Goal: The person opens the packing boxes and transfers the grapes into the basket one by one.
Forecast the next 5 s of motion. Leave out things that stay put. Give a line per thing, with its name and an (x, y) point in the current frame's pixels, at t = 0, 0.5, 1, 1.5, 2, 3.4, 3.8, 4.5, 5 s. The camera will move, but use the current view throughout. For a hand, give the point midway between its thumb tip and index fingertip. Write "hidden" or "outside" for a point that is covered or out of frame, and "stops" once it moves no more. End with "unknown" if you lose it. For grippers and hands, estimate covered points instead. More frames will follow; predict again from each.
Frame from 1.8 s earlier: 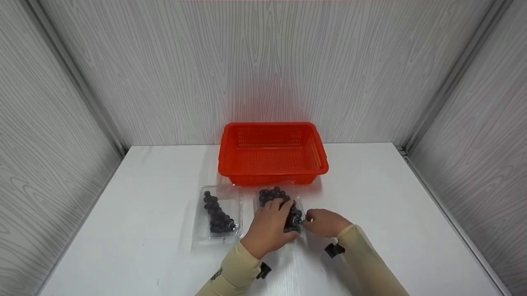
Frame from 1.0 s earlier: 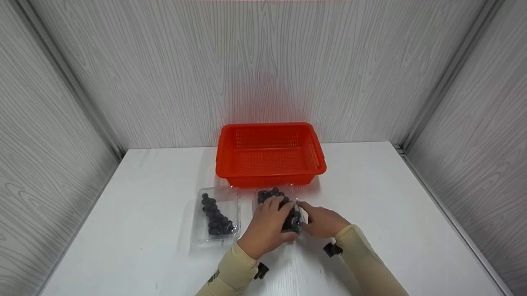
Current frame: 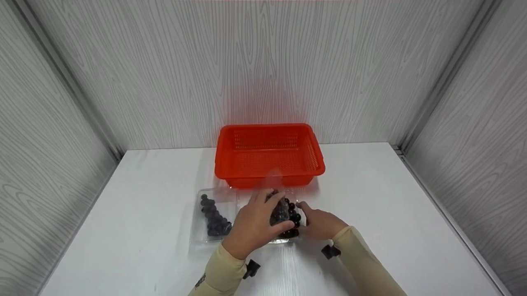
clear plastic clamshell box: (277, 210) (272, 213) (264, 214) (260, 214) stops
left hand: (286, 204) (261, 196) (229, 203) (221, 219) (219, 220) (251, 203) (262, 213) (263, 221) (263, 222)
right hand: (292, 213) (292, 212) (292, 212) (293, 212) (294, 213) (287, 204) (283, 211) (281, 218) (281, 219)

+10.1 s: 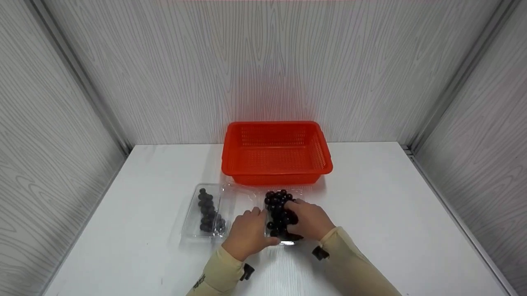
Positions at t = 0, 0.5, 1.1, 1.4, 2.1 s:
large bunch of dark grapes: (281, 215) (281, 213) (282, 210) (283, 207) (285, 203)
right hand: (282, 215) (281, 212) (283, 206) (284, 203) (287, 199)

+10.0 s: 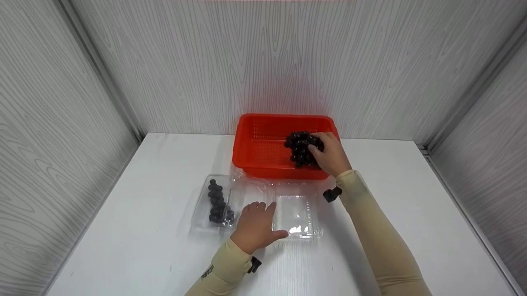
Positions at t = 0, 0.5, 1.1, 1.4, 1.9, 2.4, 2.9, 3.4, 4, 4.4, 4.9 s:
large bunch of dark grapes: (304, 149) (306, 153) (313, 157) stops
right hand: (306, 137) (309, 139) (314, 170) (307, 183) (308, 194) (307, 200) (307, 202) (303, 206) (302, 208) stops

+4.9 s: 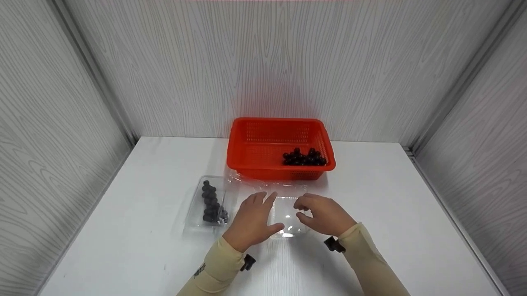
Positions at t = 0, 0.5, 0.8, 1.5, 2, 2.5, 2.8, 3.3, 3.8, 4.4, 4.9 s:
clear plastic clamshell box: (268, 209) (268, 209) (268, 209) (268, 209) (269, 209) (279, 207) (292, 206) (312, 204) stops
left hand: (275, 206) (273, 201) (272, 200) (261, 198) (252, 194) (244, 192) (243, 192) (240, 192) (240, 191) (238, 190) (215, 191)
right hand: (292, 210) (289, 213) (285, 218) (280, 229) (285, 231) (296, 230) (309, 228) (331, 224) (327, 215) (309, 211) (292, 209)

